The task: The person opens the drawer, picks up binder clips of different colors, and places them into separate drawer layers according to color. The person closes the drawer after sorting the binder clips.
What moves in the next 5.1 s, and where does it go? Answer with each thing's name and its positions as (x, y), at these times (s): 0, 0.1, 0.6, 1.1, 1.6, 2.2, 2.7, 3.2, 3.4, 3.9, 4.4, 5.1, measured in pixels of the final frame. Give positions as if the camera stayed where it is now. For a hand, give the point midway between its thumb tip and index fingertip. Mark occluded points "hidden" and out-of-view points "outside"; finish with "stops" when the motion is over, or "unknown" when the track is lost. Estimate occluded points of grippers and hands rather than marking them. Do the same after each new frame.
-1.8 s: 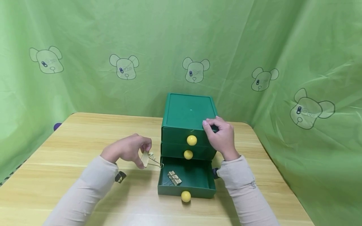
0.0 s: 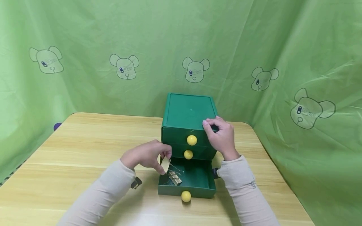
large gold binder clip: (166, 165) (168, 165) (173, 167) (178, 168) (182, 170) (185, 177) stops
left hand: (175, 165) (176, 166) (181, 168) (184, 170) (186, 172) (190, 173) (191, 169) (186, 168) (183, 166) unknown

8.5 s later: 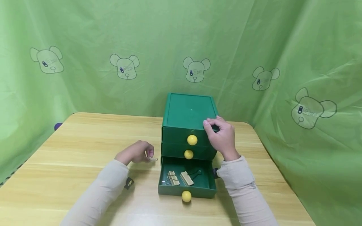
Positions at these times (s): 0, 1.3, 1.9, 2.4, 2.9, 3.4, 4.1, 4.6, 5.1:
large gold binder clip: (187, 178) (187, 178) (187, 178) (187, 178) (187, 178) (187, 178) (187, 178) (187, 169) hidden
small gold binder clip: (152, 159) (161, 161) (167, 166) (171, 165) (172, 173) (172, 173) (172, 173) (172, 165) hidden
green drawer with yellow knob: (187, 180) (187, 180) (187, 180) (187, 180) (187, 180) (187, 180) (187, 180) (187, 169) (187, 163)
left hand: (159, 159) (168, 161) (174, 165) (182, 165) (185, 166) (172, 164) (173, 168) (172, 165) (171, 162)
right hand: (213, 123) (213, 123) (214, 123) (214, 123) (216, 128) (224, 145) (220, 169) (219, 165) (218, 162)

